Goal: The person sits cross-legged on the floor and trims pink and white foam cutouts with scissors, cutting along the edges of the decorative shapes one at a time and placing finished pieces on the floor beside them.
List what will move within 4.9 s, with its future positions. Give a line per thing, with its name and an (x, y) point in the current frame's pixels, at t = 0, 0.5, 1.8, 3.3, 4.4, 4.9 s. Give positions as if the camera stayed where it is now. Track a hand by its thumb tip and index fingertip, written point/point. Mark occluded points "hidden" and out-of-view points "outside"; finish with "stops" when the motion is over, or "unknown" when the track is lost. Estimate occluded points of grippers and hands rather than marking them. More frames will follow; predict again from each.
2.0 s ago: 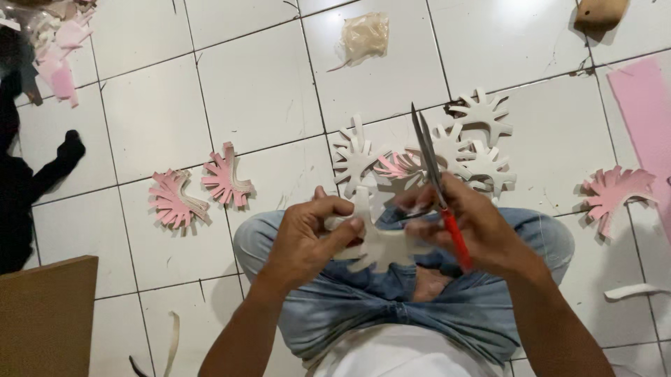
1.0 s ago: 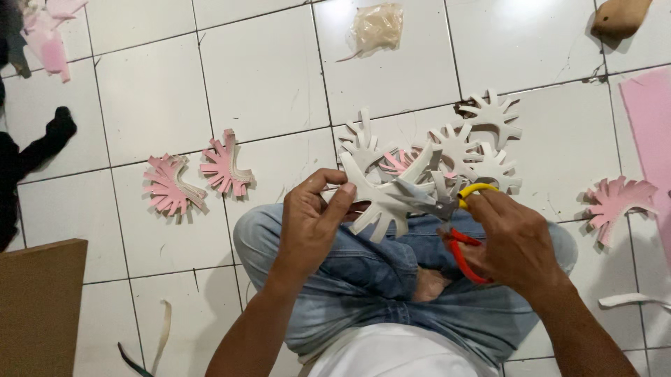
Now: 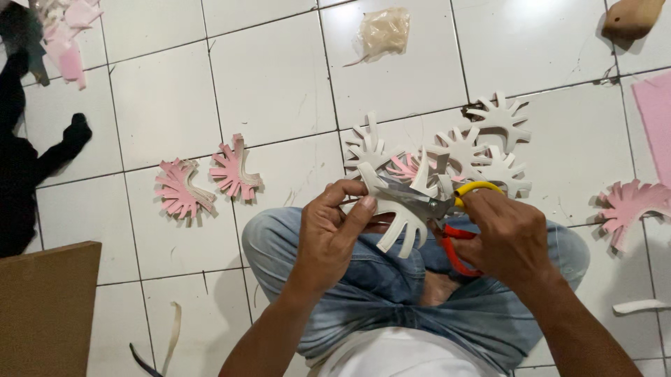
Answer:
scissors with red and yellow handles: (440, 208) (479, 194) (504, 204) (523, 211) (440, 226) (440, 259)
pink and white foam cutout with lace trim: (398, 207) (393, 195) (301, 171) (219, 172) (237, 169) (237, 169)
pink and white foam cutout with lace trim: (368, 148) (368, 148) (368, 148) (368, 148) (353, 169) (369, 226)
pink and white foam cutout: hidden hidden hidden hidden (357, 115) (367, 137)
left hand: (367, 197)/(380, 193) (363, 192)/(367, 181) (321, 193)/(313, 179) (238, 179)/(226, 171) (346, 188)/(354, 181) (341, 231)/(360, 226)
right hand: (443, 227)/(465, 204) (451, 212)/(469, 206) (469, 223)/(471, 228) (513, 211)/(500, 228) (428, 245)/(429, 242) (470, 258)/(422, 279)

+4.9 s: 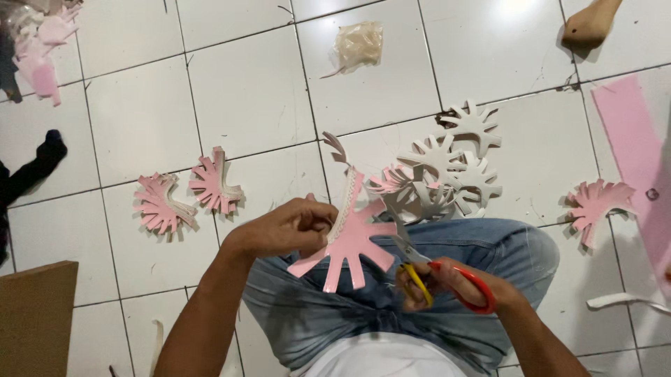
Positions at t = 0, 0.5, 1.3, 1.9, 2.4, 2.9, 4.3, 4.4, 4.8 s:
scissors with red and yellow handles: (421, 264) (430, 250) (453, 195) (453, 211) (406, 284) (395, 278) (407, 198) (409, 194) (455, 196)
pink and white foam cutout with lace trim: (349, 235) (349, 288) (344, 183) (338, 168) (301, 273) (291, 348) (335, 264) (340, 262) (328, 245)
pink and white foam cutout: (337, 150) (356, 198) (388, 223) stops
left hand: (322, 240)/(341, 235) (318, 283)/(346, 285) (354, 213)/(359, 202) (332, 181)/(342, 182) (270, 260)/(302, 261) (236, 347)/(282, 357) (302, 254)/(324, 227) (326, 253)/(334, 233) (313, 235)/(317, 221)
right hand: (449, 262)/(406, 284) (443, 297)/(430, 258) (395, 224)/(399, 210) (416, 235)/(415, 232) (447, 300)/(386, 306) (388, 347)/(404, 261) (379, 232)/(378, 217) (377, 232)/(379, 215) (419, 221)/(421, 216)

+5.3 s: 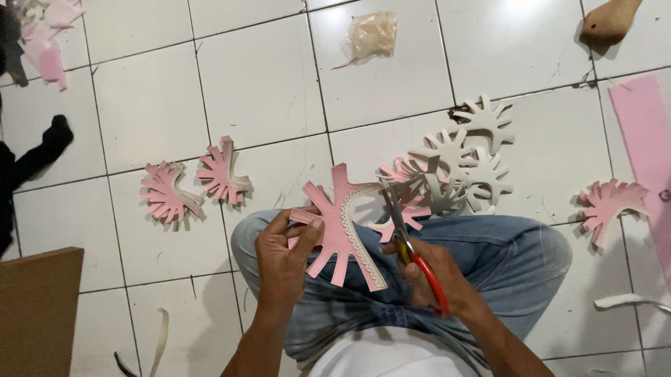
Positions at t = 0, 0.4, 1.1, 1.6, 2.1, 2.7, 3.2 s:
scissors with red and yellow handles: (403, 239) (409, 240) (446, 225) (482, 196) (430, 176) (415, 177) (417, 179)
pink and white foam cutout with lace trim: (335, 225) (335, 227) (339, 224) (172, 198) (167, 193) stops
left hand: (317, 222)/(318, 211) (319, 224)/(319, 214) (318, 219)/(325, 215) (153, 196)/(163, 195) (304, 167)/(301, 154) (362, 188)/(360, 179) (394, 217)/(403, 205)
right hand: (409, 269)/(390, 256) (406, 259)/(399, 263) (427, 235)/(431, 243) (459, 217)/(485, 209) (415, 185)/(435, 159) (396, 200)/(397, 187) (375, 250)/(378, 239)

